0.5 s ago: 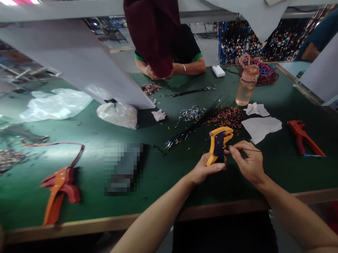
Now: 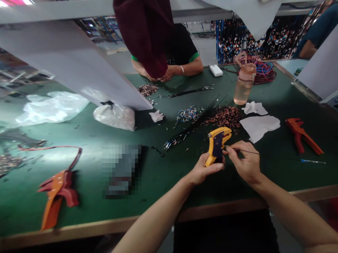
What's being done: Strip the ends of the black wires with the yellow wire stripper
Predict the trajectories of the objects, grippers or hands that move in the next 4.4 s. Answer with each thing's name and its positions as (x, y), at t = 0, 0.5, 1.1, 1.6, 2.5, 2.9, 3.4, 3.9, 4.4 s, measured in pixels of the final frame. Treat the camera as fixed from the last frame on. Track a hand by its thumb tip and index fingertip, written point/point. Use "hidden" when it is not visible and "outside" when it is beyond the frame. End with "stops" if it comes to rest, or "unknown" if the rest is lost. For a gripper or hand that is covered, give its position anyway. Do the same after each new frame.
yellow and navy wire stripper: (217, 145) (219, 144) (219, 145) (203, 137) (206, 137) (209, 140) (219, 148) (217, 149) (207, 141)
black wire with blue tip: (262, 155) (262, 156) (261, 156) (263, 150) (252, 148) (267, 137) (257, 136) (256, 136) (259, 136)
left hand: (225, 166)/(224, 164) (226, 162)/(218, 167) (228, 167)/(223, 164) (218, 159)/(219, 155) (216, 160)/(221, 148) (209, 161)/(224, 149) (214, 169)/(231, 159) (220, 168)/(226, 167) (214, 160)/(220, 156)
right hand: (228, 146)/(226, 154) (228, 147)/(226, 154) (228, 146)/(227, 154) (233, 142)/(231, 149) (225, 145)/(226, 150) (242, 134)/(242, 141) (238, 134)/(238, 141) stops

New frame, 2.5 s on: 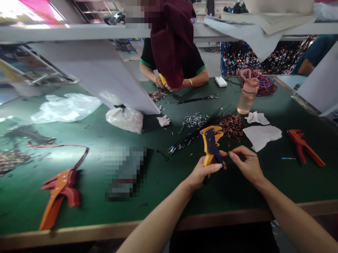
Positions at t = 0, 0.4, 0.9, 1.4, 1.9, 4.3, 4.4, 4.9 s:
yellow and navy wire stripper: (212, 143) (215, 146) (224, 154) (222, 155) (213, 147) (221, 147) (222, 149) (218, 147)
black wire with blue tip: (256, 156) (269, 145) (261, 145) (259, 144) (262, 145) hidden hidden hidden
left hand: (221, 166)/(225, 155) (214, 166)/(228, 155) (219, 174)/(234, 166) (225, 174)/(229, 174) (219, 166)/(225, 162) (230, 169)/(232, 163) (231, 171)/(233, 164) (233, 179)/(232, 164)
right hand: (230, 152)/(230, 156) (246, 142)/(245, 148) (242, 142)/(242, 149) stops

